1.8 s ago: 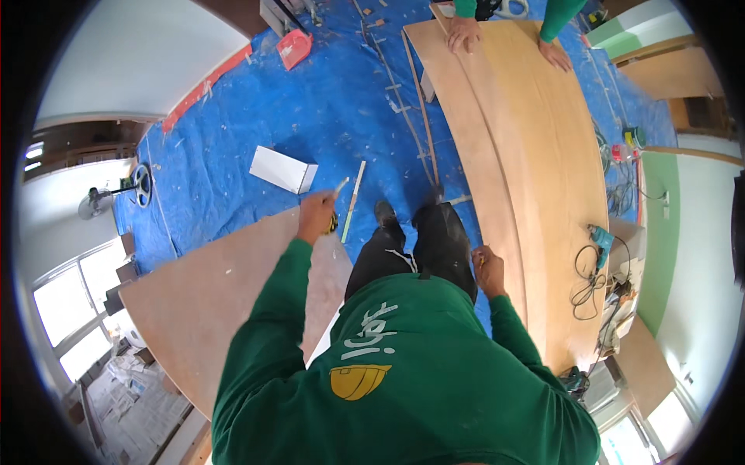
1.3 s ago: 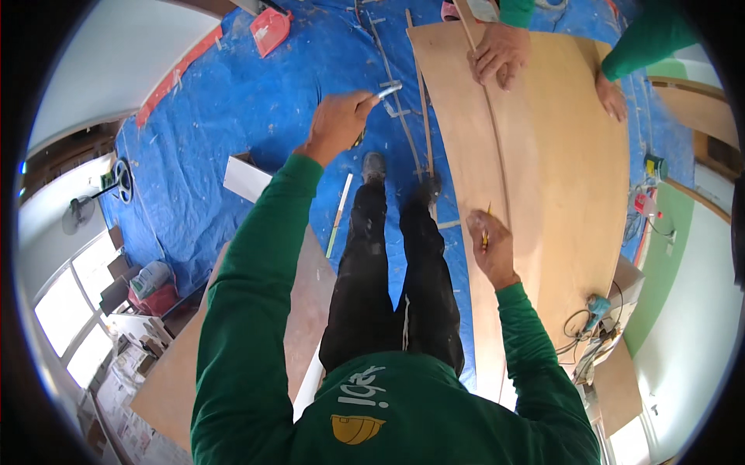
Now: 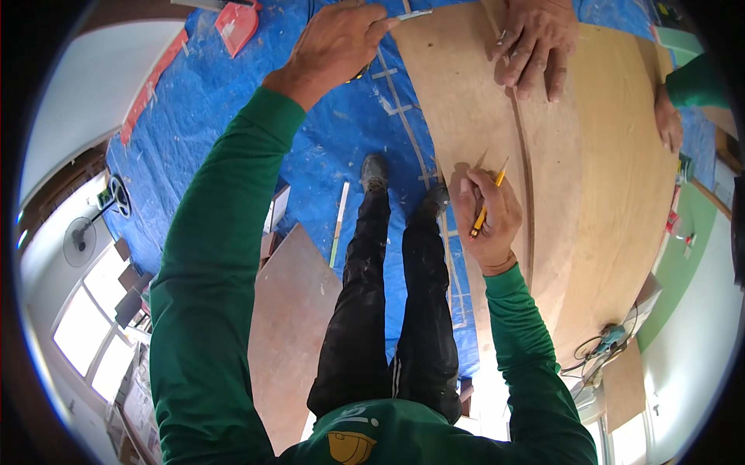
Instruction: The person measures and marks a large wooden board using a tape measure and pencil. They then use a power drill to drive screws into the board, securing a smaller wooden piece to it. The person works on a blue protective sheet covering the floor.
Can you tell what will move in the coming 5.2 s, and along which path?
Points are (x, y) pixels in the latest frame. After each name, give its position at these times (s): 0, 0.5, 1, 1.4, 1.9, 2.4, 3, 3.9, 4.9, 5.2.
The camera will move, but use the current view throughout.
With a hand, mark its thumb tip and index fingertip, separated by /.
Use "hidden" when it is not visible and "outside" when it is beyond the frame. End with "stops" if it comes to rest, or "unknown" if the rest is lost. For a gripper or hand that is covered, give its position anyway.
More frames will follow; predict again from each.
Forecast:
yellow pencil: (489, 199) (489, 199) (489, 200) (489, 198) (490, 199) (498, 197) (468, 48) (467, 46) (458, 41) (458, 43)
left hand: (385, 25)/(380, 16) (392, 29)/(382, 31) (399, 20)/(391, 22) (397, 21)/(387, 26) (387, 24)/(396, 22) (393, 20)/(396, 11) (391, 22)/(394, 14) (394, 22)/(397, 13) (390, 19)/(389, 16) (391, 22)/(392, 19)
right hand: (467, 186)/(474, 173) (465, 188)/(473, 173) (465, 189)/(474, 173) (465, 188)/(474, 173) (468, 187)/(475, 174) (493, 178)/(494, 163) (449, 37)/(458, 31) stops

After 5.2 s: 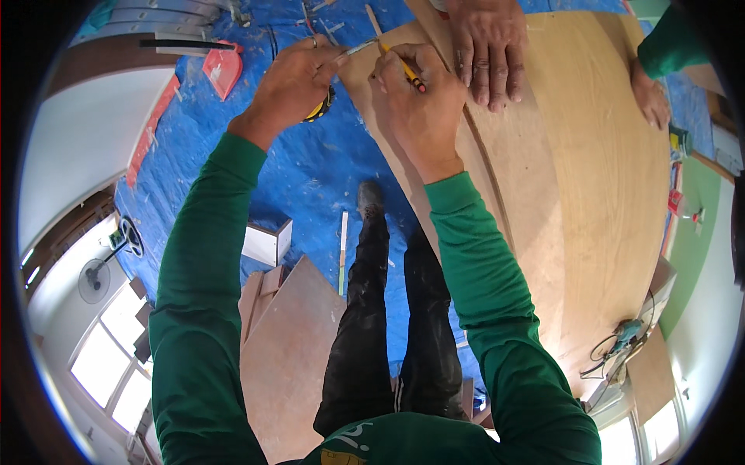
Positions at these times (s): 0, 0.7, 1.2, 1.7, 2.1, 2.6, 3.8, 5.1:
yellow and black tape measure: (319, 107) (301, 145) (348, 351) (395, 394) (436, 434) (501, 412) (570, 351) hidden
yellow pencil: (403, 67) (409, 79) (389, 354) hidden hidden hidden hidden hidden
narrow plywood plank: (530, 198) (530, 198) (530, 198) (530, 198) (530, 198) (530, 198) (538, 348) (534, 369)
left hand: (341, 59)/(343, 55) (295, 101)/(298, 103) (352, 326)/(354, 326) (420, 333)/(414, 328) (444, 407)/(449, 392) (500, 405)/(502, 390) (506, 365)/(532, 355) (531, 404)/(552, 397)
right hand: (391, 62)/(396, 59) (391, 59)/(400, 51) (365, 358)/(377, 341) (415, 399)/(404, 362) (457, 431)/(436, 411) (463, 427)/(456, 410) (381, 411)/(378, 406) (450, 437)/(448, 434)

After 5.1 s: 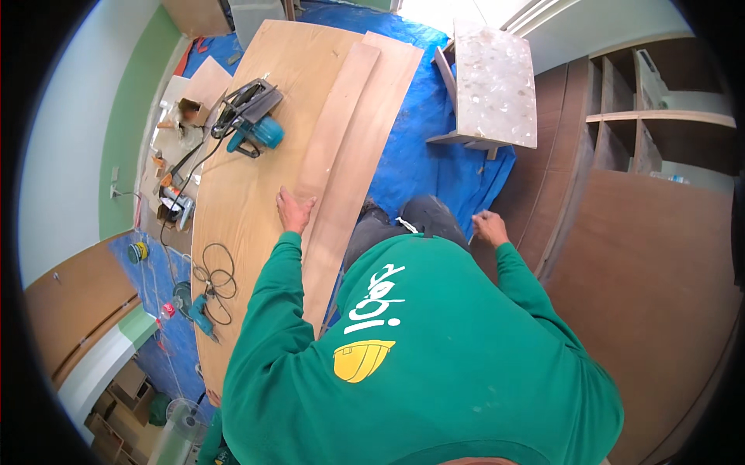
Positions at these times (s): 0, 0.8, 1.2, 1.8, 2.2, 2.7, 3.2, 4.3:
narrow plywood plank: (314, 174) (317, 187) (299, 203) (302, 205) (323, 185) (316, 187) (313, 187) (308, 188)
left hand: (314, 199)/(281, 186) (350, 115)/(313, 97) (358, 116)/(322, 92) (360, 115)/(328, 98) (380, 95)/(348, 75) (386, 92)/(353, 70) stops
right hand: (474, 216)/(473, 220) (407, 60)/(405, 60) (409, 61)/(405, 62) (416, 63)/(407, 58) stops

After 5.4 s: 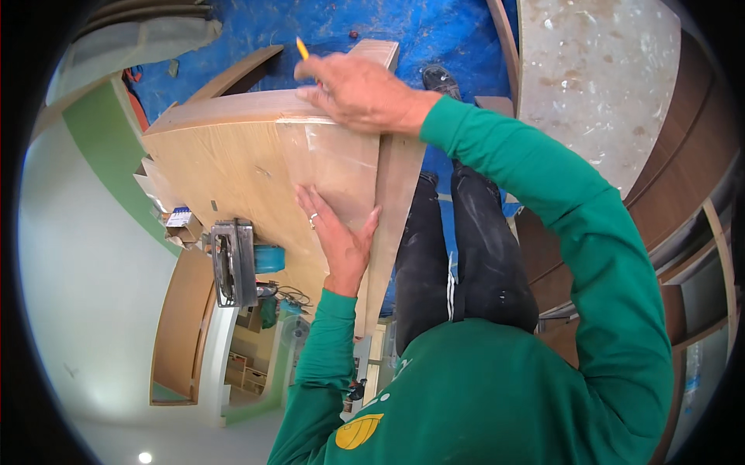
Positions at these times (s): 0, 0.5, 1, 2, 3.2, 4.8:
yellow pencil: (304, 51) (327, 75) (366, 89) (356, 99) (365, 100) (469, 96)
right hand: (303, 92)/(305, 73) (317, 95)/(331, 86) (371, 113)/(385, 109) (371, 127)/(383, 106) (393, 128)/(382, 119) (453, 127)/(451, 112)

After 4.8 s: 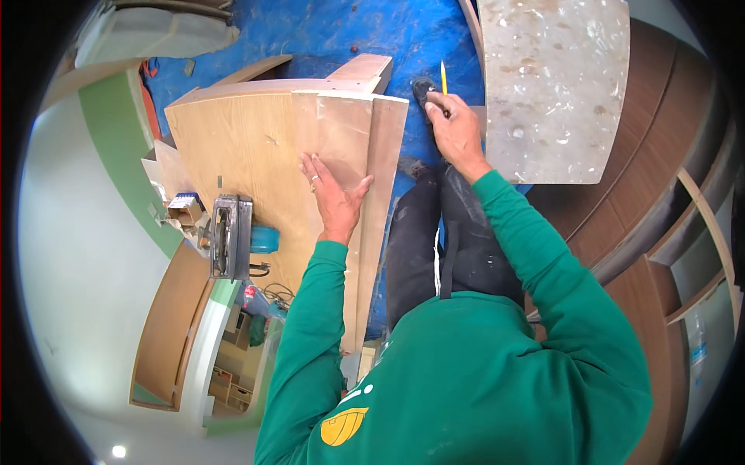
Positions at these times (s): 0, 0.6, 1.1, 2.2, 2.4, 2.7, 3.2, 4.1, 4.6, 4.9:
yellow pencil: (443, 81) (419, 84) (367, 71) (365, 70) (364, 67) (365, 71) (366, 65) (382, 54) (276, 108) (260, 136)
narrow plywood plank: (342, 157) (346, 151) (344, 150) (344, 152) (343, 150) (343, 152) (343, 149) (342, 172) (333, 248) (344, 235)
left hand: (370, 180)/(314, 155) (369, 168)/(313, 147) (369, 165)/(312, 145) (368, 164)/(311, 144) (368, 164)/(311, 144) (360, 161)/(311, 156) (345, 151)/(355, 172) (356, 166)/(365, 186) (363, 146)/(365, 162) (368, 128)/(369, 140)
right hand: (431, 105)/(430, 96) (417, 106)/(415, 96) (370, 84)/(381, 77) (372, 86)/(377, 77) (371, 84)/(376, 74) (372, 91)/(380, 76) (374, 82)/(381, 72) (393, 78)/(389, 78) (306, 75)/(307, 69) (249, 114)/(249, 105)

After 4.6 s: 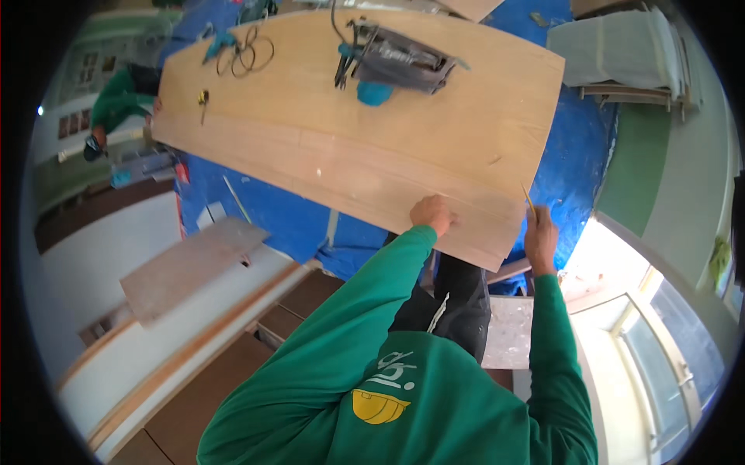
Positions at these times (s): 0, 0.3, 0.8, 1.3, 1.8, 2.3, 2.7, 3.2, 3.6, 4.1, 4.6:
yellow pencil: (530, 203) (511, 171) (476, 120) stops
narrow plywood plank: (343, 160) (345, 161) (336, 156) (239, 133) stops
left hand: (458, 219)/(440, 212) (472, 226)/(458, 218) (477, 219)/(472, 216) (425, 271)/(432, 263) (387, 288)/(390, 277) (277, 142)/(277, 135) (266, 89)/(251, 100) (265, 89)/(249, 101) stops
right hand: (531, 212)/(532, 208) (514, 133)/(518, 131) (505, 139)/(517, 122) (450, 239)/(451, 225) (403, 236)/(408, 229) (338, 236)/(349, 230) (271, 48)/(277, 41) outside outside outside outside

